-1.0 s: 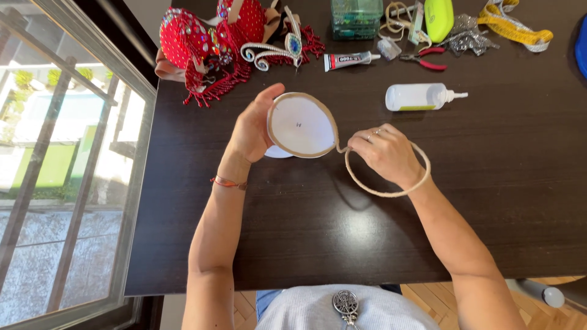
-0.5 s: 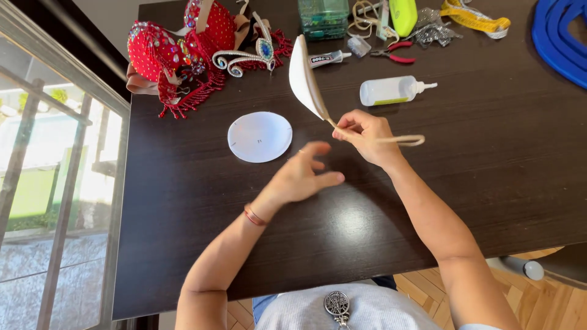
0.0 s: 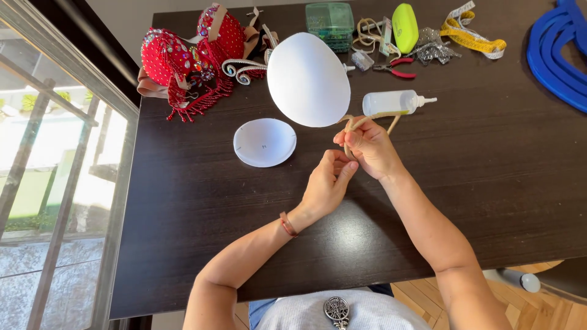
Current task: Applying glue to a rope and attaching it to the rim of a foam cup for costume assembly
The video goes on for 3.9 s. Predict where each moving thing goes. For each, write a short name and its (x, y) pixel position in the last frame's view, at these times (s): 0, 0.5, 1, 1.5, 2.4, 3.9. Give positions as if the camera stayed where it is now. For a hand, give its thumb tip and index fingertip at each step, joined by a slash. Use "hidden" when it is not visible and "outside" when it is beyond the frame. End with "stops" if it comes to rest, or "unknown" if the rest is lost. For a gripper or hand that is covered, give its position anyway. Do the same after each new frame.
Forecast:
white foam cup attached to looped beige rope: (309, 81) (304, 86) (303, 81) (394, 169) (333, 115) (318, 121)
clear glue bottle with white nozzle: (394, 103) (394, 103) (394, 103) (393, 100) (470, 74) (406, 100)
left hand: (355, 163)/(349, 160) (344, 147)/(346, 131) (339, 149)/(331, 155) (325, 200)/(327, 200) (327, 147)/(325, 163) (355, 180)/(355, 179)
right hand: (345, 133)/(347, 129) (339, 136)/(341, 131) (354, 144)/(353, 138) (395, 112)/(389, 88) (451, 92)/(462, 60) (388, 115)/(399, 83)

